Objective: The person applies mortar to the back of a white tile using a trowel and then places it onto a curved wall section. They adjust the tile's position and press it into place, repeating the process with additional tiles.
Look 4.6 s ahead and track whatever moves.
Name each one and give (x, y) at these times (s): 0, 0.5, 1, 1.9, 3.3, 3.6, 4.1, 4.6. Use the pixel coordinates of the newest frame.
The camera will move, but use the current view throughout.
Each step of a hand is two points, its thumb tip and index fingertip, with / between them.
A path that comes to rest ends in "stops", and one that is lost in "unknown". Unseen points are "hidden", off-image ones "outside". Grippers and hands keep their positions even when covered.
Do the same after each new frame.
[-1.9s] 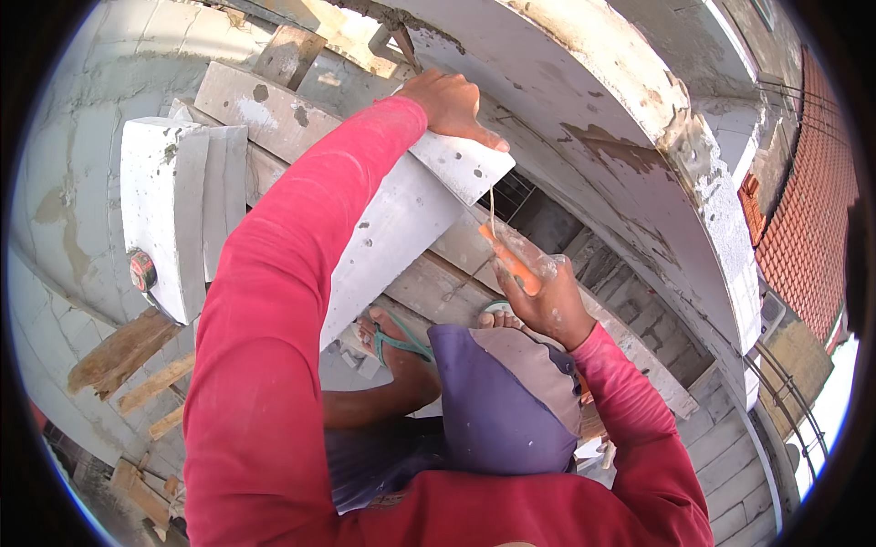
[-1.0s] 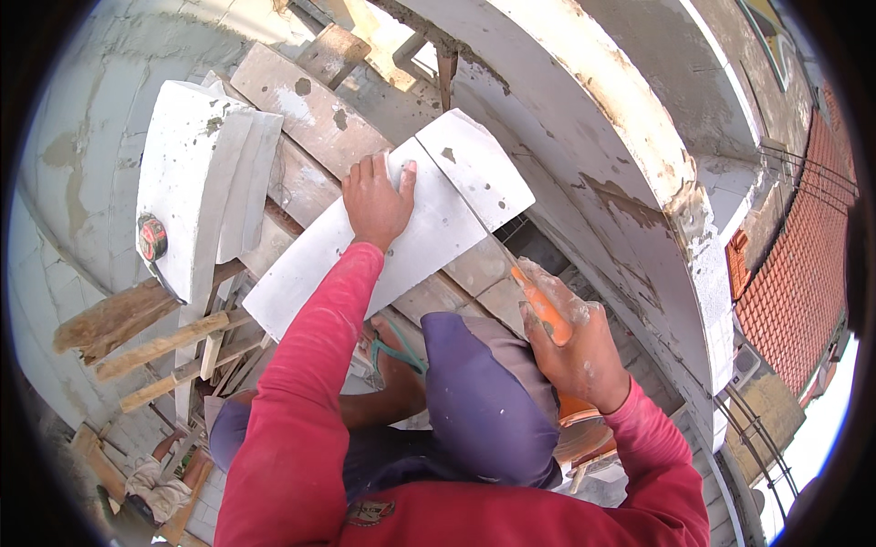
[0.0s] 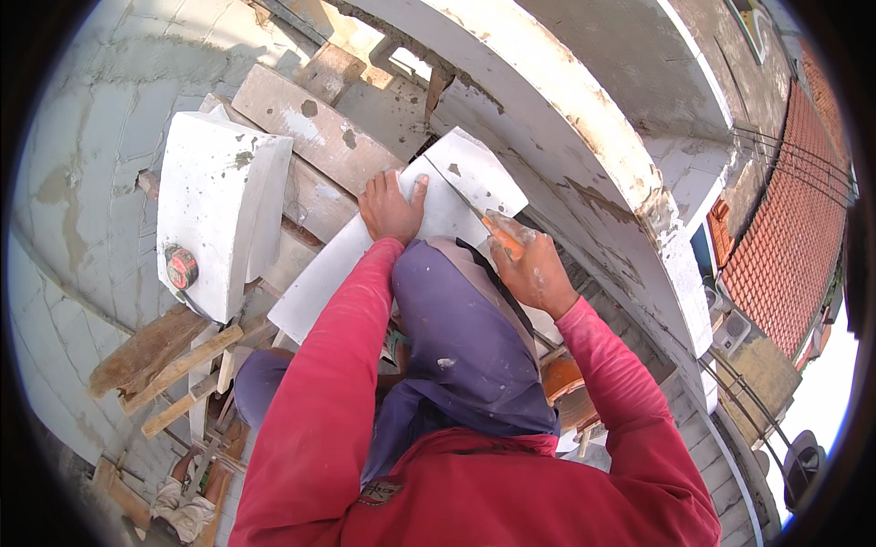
hand saw with orange handle: (485, 222) (492, 231) (505, 224) (500, 248) (525, 260) (540, 273) (505, 230) (551, 260)
small white block offcut: (478, 171) (478, 171) (486, 181) (487, 187) (479, 159) (456, 134) (418, 113) (322, 152)
left hand: (426, 187)/(396, 180) (435, 161)/(410, 143) (486, 162)/(461, 135) (479, 158)/(445, 134) (473, 156)/(434, 128) (456, 136)/(414, 108) (422, 112)/(378, 106) (356, 167)/(273, 157)
right hand: (499, 251)/(500, 238) (506, 255)/(502, 226) (507, 238)/(508, 227) (500, 277)/(503, 254) (530, 290)/(529, 266) (542, 301)/(536, 273) (511, 249)/(508, 232) (520, 217)/(521, 187)

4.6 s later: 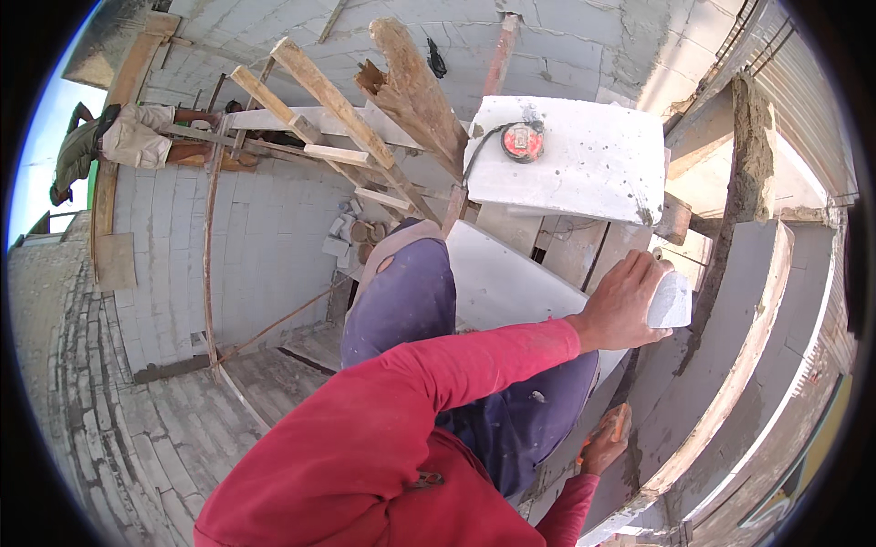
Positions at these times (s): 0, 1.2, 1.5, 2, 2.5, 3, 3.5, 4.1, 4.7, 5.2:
hand saw with orange handle: (586, 449) (595, 417) (581, 405) (581, 391) (577, 404) (593, 433) (596, 420) (661, 216) (609, 147) (607, 163)
small white block offcut: (668, 298) (703, 286) (795, 359) (780, 434) (727, 465) hidden hidden hidden hidden hidden
left hand: (663, 329)/(669, 267) (712, 289)/(690, 216) (811, 316)/(802, 252) (798, 413)/(812, 356) (805, 418)/(831, 356) (574, 217)/(579, 198) (422, 237)/(431, 219) (447, 261)/(447, 246) (455, 270)/(455, 257) (460, 237)/(446, 210)
right hand: (613, 418)/(627, 406) (575, 423)/(591, 418) (552, 415)/(567, 411) (532, 402)/(548, 398) (531, 416)/(542, 412) (559, 452)/(577, 443) (589, 428)/(595, 416) (608, 295)/(643, 269) (558, 204)/(585, 177) (617, 333)/(665, 314)

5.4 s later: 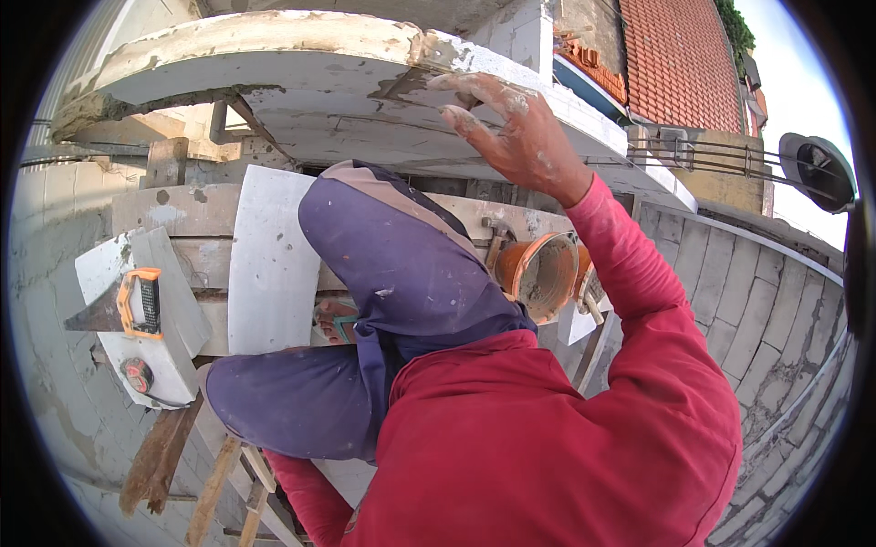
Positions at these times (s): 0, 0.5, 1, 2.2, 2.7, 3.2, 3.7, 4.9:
large orange mortar bucket: (539, 276) (539, 276) (539, 276) (542, 252) (518, 249) (410, 241) (198, 337) (250, 197)
mortar trowel: (590, 301) (597, 305) (587, 329) (583, 323) (582, 328) (456, 235) (329, 350) (412, 154)
left hand: (234, 363)/(223, 369) (228, 331)/(242, 327) (526, 276)/(502, 247) (506, 278)/(489, 267) (476, 300)/(457, 289) (421, 366)/(350, 331) (305, 460)/(205, 425) (393, 391)/(237, 344)
right hand: (448, 121)/(441, 86) (581, 302)/(582, 304) (587, 339)/(594, 338) (581, 349)/(589, 341) (625, 372)/(615, 350) (560, 286)/(527, 235) (435, 382)/(382, 338) (510, 190)/(473, 132)

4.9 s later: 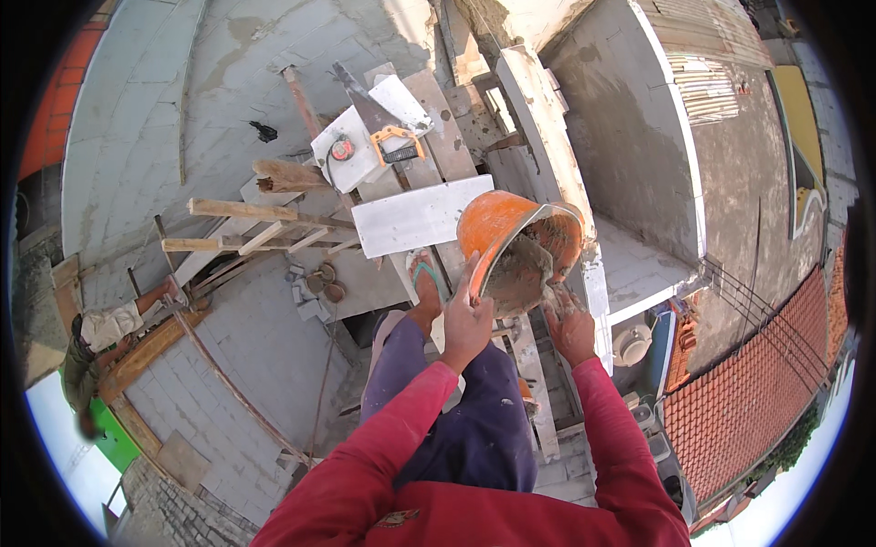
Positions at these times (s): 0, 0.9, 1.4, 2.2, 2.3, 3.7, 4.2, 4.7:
large orange mortar bucket: (520, 252) (471, 223) (478, 225) (476, 226) (476, 226) (486, 243) stops
mortar trowel: (539, 271) (474, 82) (486, 28) (493, 107) (496, 132) (489, 32) (476, 25) (476, 43)
left hand: (482, 300)/(471, 251) (445, 246)/(439, 231) (439, 234)/(436, 224) (441, 235)/(437, 227) (441, 234)/(437, 226) (448, 235)/(442, 225) (444, 228)/(442, 222) (447, 235)/(442, 225)
right hand: (544, 305)/(556, 284) (499, 108)/(488, 122) (483, 48)/(500, 44) (495, 150)/(504, 142) (502, 175)/(510, 163) (480, 51)/(494, 50) (475, 36)/(474, 43) (477, 48)/(468, 54)

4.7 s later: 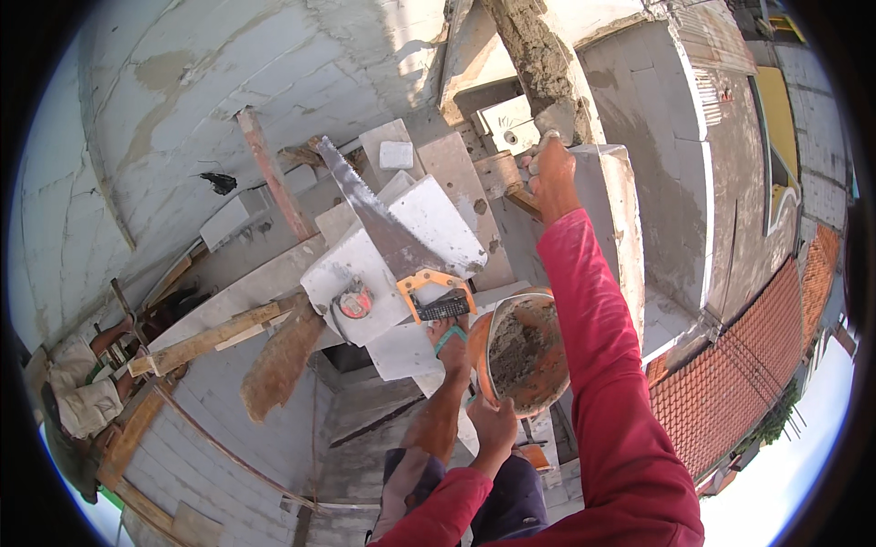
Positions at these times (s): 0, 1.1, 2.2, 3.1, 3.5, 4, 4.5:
long white concrete block: (411, 351) (411, 351) (411, 351) (411, 351) (411, 351) (411, 351) (454, 324)
large orange mortar bucket: (521, 353) (530, 383) (523, 456) (522, 426) stops
mortar trowel: (554, 120) (565, 438) (544, 499) (549, 452) (538, 436) (522, 445) (552, 460)
left hand: (505, 401)/(495, 382) (512, 424)/(502, 400) (523, 473)/(536, 448) (511, 460)/(510, 442) (476, 441)/(470, 424) (388, 388)/(376, 376) (374, 337)/(363, 331)
right hand: (555, 130)/(538, 135) (551, 475)/(563, 460) (535, 511)/(546, 500) (522, 479)/(529, 472) (511, 462)/(516, 456) (502, 474)/(512, 472) (536, 488)/(542, 488)

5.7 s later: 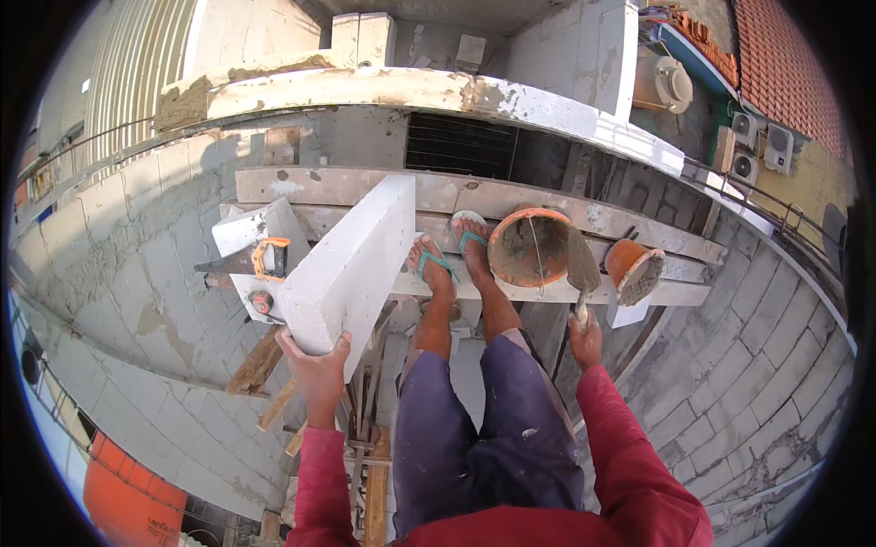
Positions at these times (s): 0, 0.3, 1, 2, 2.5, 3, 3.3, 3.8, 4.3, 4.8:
long white concrete block: (353, 267) (408, 242) (459, 220) (410, 223) (393, 239) (389, 248) (398, 243) (388, 236) stops
mortar trowel: (582, 268) (586, 281) (550, 276) (631, 293) (485, 263) (478, 232) (451, 252) (639, 294) (630, 281) (526, 296)
left hand: (343, 334)/(298, 320) (378, 321)/(323, 286) (436, 284)/(415, 228) (353, 301)/(327, 241) (320, 319)/(305, 281) (318, 327)/(300, 288) (329, 323)/(306, 283) (322, 320)/(301, 276) (315, 319)/(298, 285) (306, 304)/(294, 252)
right hand: (571, 314)/(581, 307) (563, 310)/(578, 305) (547, 320)/(560, 311) (624, 319)/(616, 321) (493, 315)/(499, 302) (463, 288)/(485, 269) (436, 310)/(453, 295) (625, 318)/(629, 321) (631, 304)/(619, 309) (534, 336)/(536, 329)

